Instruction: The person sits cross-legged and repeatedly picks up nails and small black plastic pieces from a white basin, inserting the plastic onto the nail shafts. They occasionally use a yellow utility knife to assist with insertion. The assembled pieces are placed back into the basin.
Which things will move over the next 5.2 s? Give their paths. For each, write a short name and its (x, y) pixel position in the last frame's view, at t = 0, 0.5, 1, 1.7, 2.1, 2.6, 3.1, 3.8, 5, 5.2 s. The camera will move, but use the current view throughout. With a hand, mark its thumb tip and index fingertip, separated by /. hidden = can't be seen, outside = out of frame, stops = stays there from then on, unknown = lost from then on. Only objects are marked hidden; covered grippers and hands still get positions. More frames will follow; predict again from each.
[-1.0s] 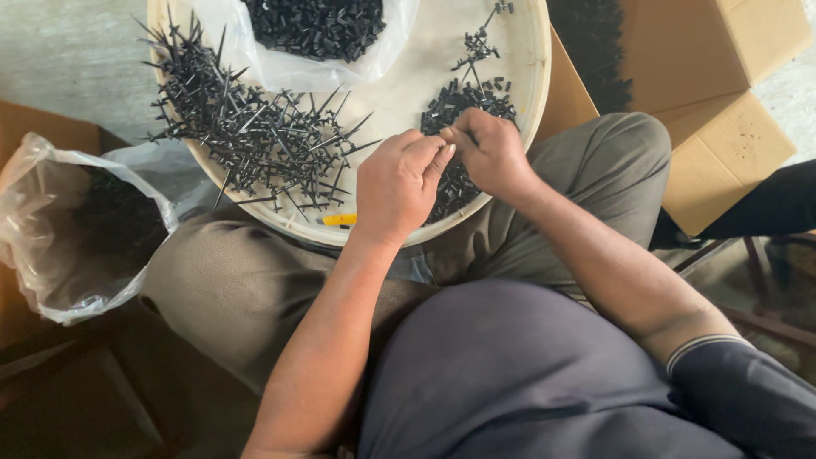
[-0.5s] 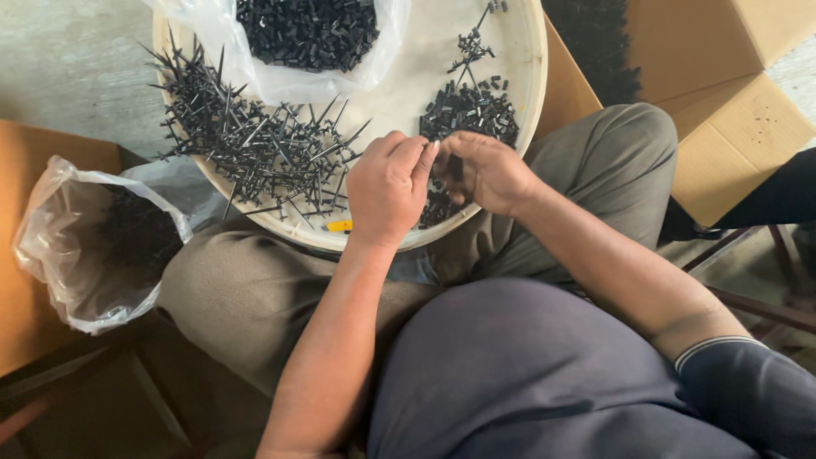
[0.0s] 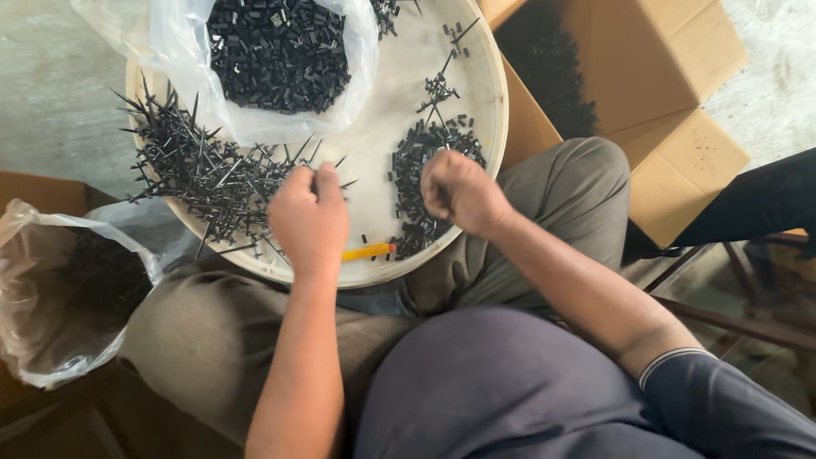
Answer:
black plastic sprue with small pieces: (440, 87) (437, 83) (433, 87) (380, 163) (376, 167) (388, 168) (374, 178) (405, 168) hidden hidden
left hand: (328, 171)/(325, 191) (359, 168)/(341, 159) (379, 171)/(356, 150) (372, 160)/(370, 165) (376, 167)/(375, 173) (380, 164)/(375, 170) (372, 164)/(369, 190) (412, 180)/(400, 190) (267, 149)/(230, 141) (340, 162)/(325, 155)
right hand: (433, 175)/(436, 179) (441, 84)/(452, 81) (445, 76)/(453, 88) (407, 168)/(410, 164) (397, 167)/(404, 159) (418, 158)/(412, 166) (426, 160)/(428, 165) (407, 153)/(416, 169) (461, 94)/(457, 91) (444, 112)/(453, 98)

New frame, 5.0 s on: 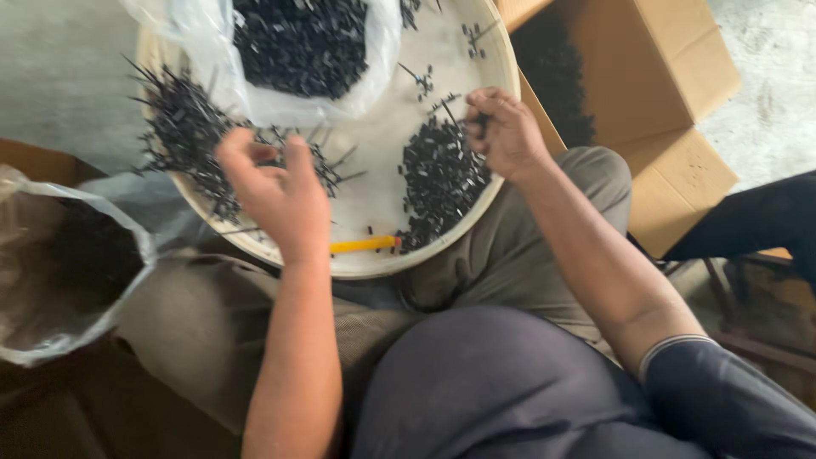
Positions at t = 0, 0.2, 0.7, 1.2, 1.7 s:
black plastic sprue with small pieces: (444, 105) (444, 105) (427, 121) (413, 167) (412, 167)
left hand: (296, 144)/(261, 136) (363, 161)/(348, 154) (402, 182)/(384, 162) (410, 186)/(399, 166) (415, 179)/(407, 180)
right hand: (477, 103)/(472, 101) (458, 121)/(467, 108) (435, 136)/(448, 119) (424, 170)/(434, 170) (421, 158)/(432, 173)

